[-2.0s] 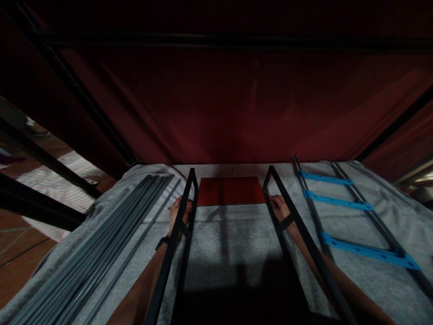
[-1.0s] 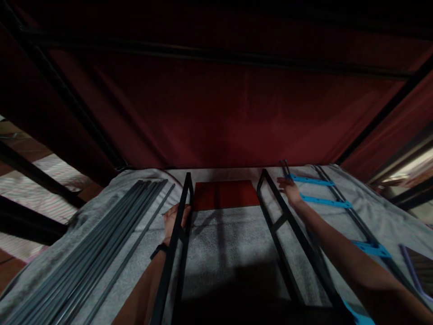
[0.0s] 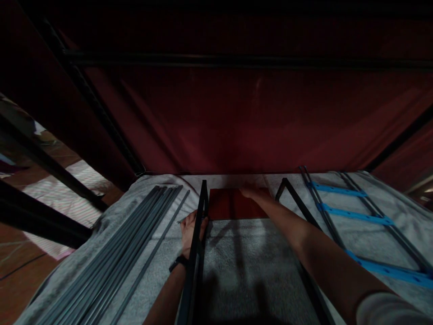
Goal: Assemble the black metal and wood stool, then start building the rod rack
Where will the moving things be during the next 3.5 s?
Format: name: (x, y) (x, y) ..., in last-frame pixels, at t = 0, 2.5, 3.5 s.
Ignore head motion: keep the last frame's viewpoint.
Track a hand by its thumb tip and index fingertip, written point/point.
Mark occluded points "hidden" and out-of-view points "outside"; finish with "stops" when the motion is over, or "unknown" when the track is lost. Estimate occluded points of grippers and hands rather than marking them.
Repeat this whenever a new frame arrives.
black metal stool frame: (196, 244) (194, 270) (194, 270)
left hand: (205, 219)/(204, 213) (175, 233)/(179, 224) (181, 220)/(185, 218)
right hand: (240, 189)/(238, 188) (250, 200)/(245, 192) (251, 199)/(248, 193)

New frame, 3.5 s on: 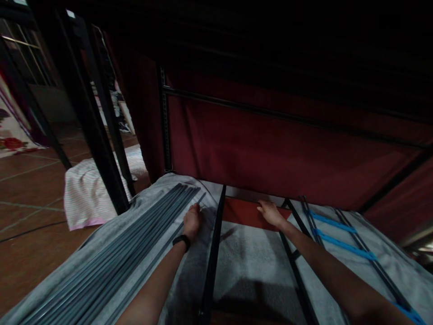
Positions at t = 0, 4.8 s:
left hand: (201, 212)/(204, 211) (224, 193)/(219, 197)

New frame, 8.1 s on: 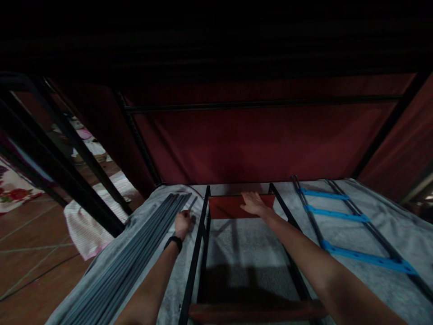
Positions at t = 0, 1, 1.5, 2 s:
left hand: (190, 217)/(190, 216) (190, 226)/(192, 221) (195, 219)/(196, 219) (197, 235)/(196, 237)

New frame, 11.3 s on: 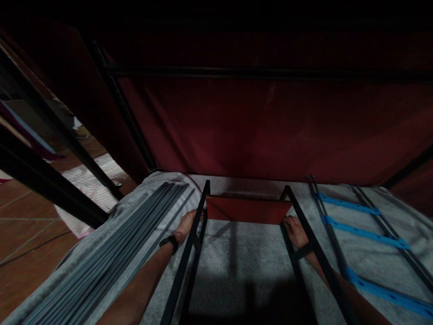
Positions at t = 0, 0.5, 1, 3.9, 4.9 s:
black metal stool frame: (193, 237) (195, 239) (196, 238) (197, 225) (197, 225)
right hand: (285, 224)/(283, 225) (285, 224)/(282, 226) (285, 224)/(281, 227) (298, 233)/(287, 219) (356, 306)/(325, 288)

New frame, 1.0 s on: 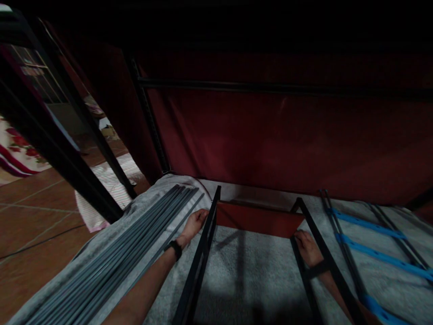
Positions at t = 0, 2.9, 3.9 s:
black metal stool frame: (205, 242) (209, 229) (209, 229)
right hand: (296, 238)/(291, 240) (312, 248)/(300, 232) outside/(345, 309)

